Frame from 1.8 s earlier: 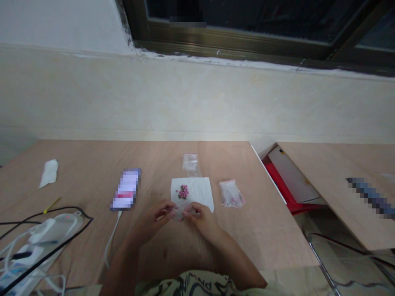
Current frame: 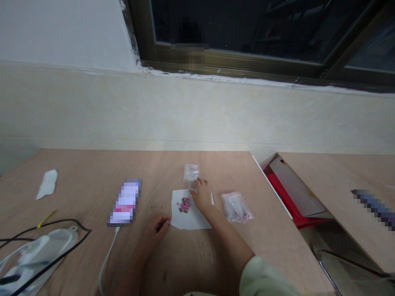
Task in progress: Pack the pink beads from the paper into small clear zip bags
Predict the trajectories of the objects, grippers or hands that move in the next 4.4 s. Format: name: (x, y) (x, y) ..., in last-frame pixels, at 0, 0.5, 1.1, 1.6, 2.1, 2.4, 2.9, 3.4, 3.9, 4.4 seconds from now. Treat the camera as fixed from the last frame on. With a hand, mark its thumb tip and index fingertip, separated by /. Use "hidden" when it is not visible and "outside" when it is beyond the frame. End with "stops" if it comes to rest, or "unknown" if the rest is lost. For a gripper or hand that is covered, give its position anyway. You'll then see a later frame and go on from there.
small clear zip bag: (194, 180) (194, 180) (198, 174) (192, 209) (186, 222) (183, 225) (180, 225) (180, 221) (172, 213) (178, 210)
left hand: (169, 221)/(171, 221) (169, 222)/(171, 222) (169, 222)/(171, 221) (175, 214)/(179, 212) (181, 224)/(176, 228) (184, 226)/(178, 231) (175, 222)/(171, 225) (179, 233)/(181, 211) (176, 222)/(174, 205) (180, 218)/(178, 203)
right hand: (194, 190)/(195, 183) (196, 191)/(193, 187) (206, 179)/(204, 177) (207, 200)/(206, 210) (193, 216)/(195, 217) (184, 222)/(185, 228) (189, 225)/(190, 229) (188, 216)/(189, 225) (192, 203)/(191, 203) (187, 205)/(187, 204)

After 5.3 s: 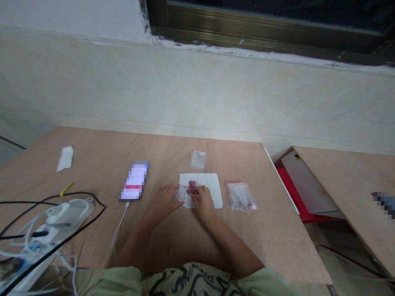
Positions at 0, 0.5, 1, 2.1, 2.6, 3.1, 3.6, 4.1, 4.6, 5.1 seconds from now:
small clear zip bag: (180, 193) (182, 195) (181, 194) (180, 192) (183, 192) (180, 191) (181, 192) (186, 203) (191, 200) (190, 200)
left hand: (182, 202)/(180, 189) (183, 202)/(182, 189) (183, 201)/(181, 188) (182, 200)/(181, 186) (185, 199)/(182, 186) (183, 199)/(179, 185) (184, 198)/(181, 185) (184, 195)/(183, 189) (183, 191)/(184, 194) (188, 193)/(189, 197)
right hand: (193, 194)/(192, 192) (193, 193)/(192, 190) (197, 189)/(195, 190) (195, 189)/(194, 189) (192, 188)/(191, 188) (198, 188)/(196, 184) (196, 185)/(193, 185) (196, 192)/(194, 193) (201, 192)/(201, 195) (194, 194)/(194, 197)

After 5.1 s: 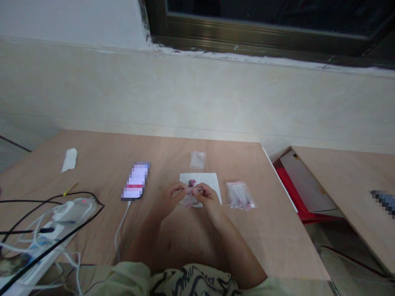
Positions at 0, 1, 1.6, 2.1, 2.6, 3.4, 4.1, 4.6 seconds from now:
small clear zip bag: (189, 197) (196, 190) (244, 195) (247, 200) stops
small clear zip bag: (197, 160) (197, 160) (197, 160) (198, 158) (201, 163) (181, 195) (182, 201) (183, 204)
left hand: (188, 190)/(188, 195) (184, 201)/(183, 196) (182, 201)/(182, 198) (181, 202)/(182, 199) (181, 194)/(181, 190) (190, 206)/(185, 209) (176, 201)/(170, 205) (183, 214)/(189, 193)
right hand: (193, 191)/(193, 195) (202, 184)/(199, 191) (249, 192)/(249, 194) (203, 168)/(201, 161) (207, 171)/(205, 171) (188, 200)/(191, 206) (192, 205)/(193, 211) (193, 199)/(194, 207)

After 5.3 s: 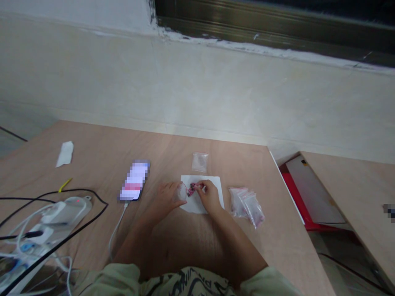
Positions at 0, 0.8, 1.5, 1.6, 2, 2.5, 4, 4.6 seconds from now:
left hand: (185, 201)/(183, 185) (186, 200)/(183, 184) (188, 200)/(185, 184) (189, 199)/(186, 183) (169, 189)/(174, 185) (171, 189)/(172, 189) (167, 193)/(167, 192) (169, 190)/(169, 190)
right hand: (195, 187)/(194, 187) (190, 188)/(190, 185) (190, 188)/(191, 186) (189, 190)/(189, 189) (196, 189)/(196, 192) (197, 191)/(196, 188) (191, 196)/(190, 194) (190, 196)/(188, 195)

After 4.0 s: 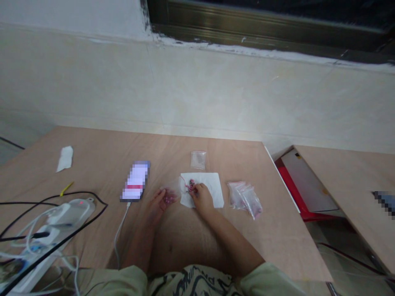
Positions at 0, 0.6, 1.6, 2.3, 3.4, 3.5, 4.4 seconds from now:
small clear zip bag: (175, 192) (176, 190) (174, 189) (173, 187) (179, 189) (180, 189) (184, 190)
left hand: (168, 191)/(168, 190) (170, 188)/(170, 188) (168, 188)/(168, 187) (167, 187)/(168, 187) (171, 189)/(173, 185) (172, 190)/(175, 185) (178, 192)/(179, 187)
right hand: (192, 193)/(191, 191) (191, 192)/(189, 192) (188, 194)/(184, 193) (191, 188)/(192, 186) (197, 190)/(196, 189) (199, 189)/(199, 188) (194, 188)/(191, 187)

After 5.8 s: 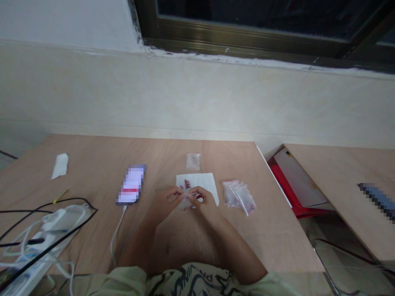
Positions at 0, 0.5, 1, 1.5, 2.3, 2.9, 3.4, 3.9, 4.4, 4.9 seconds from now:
small clear zip bag: (186, 200) (191, 201) (238, 193) (248, 200) stops
small clear zip bag: (193, 161) (193, 161) (193, 161) (193, 161) (190, 178) (181, 204) (179, 210) (179, 203) (178, 196) (176, 192)
left hand: (185, 196)/(185, 199) (185, 196)/(186, 196) (172, 194)/(174, 197) (171, 198)/(173, 199) (174, 192)/(177, 187) (182, 204)/(178, 207) (181, 206)/(178, 210) unknown
right hand: (188, 195)/(188, 197) (194, 195)/(193, 200) (246, 189)/(251, 191) (204, 171)/(202, 165) (202, 178)/(199, 181) (186, 200)/(188, 203) (182, 202)/(184, 207) (185, 208)/(185, 211) (187, 189)/(189, 194) (187, 186)/(186, 186)

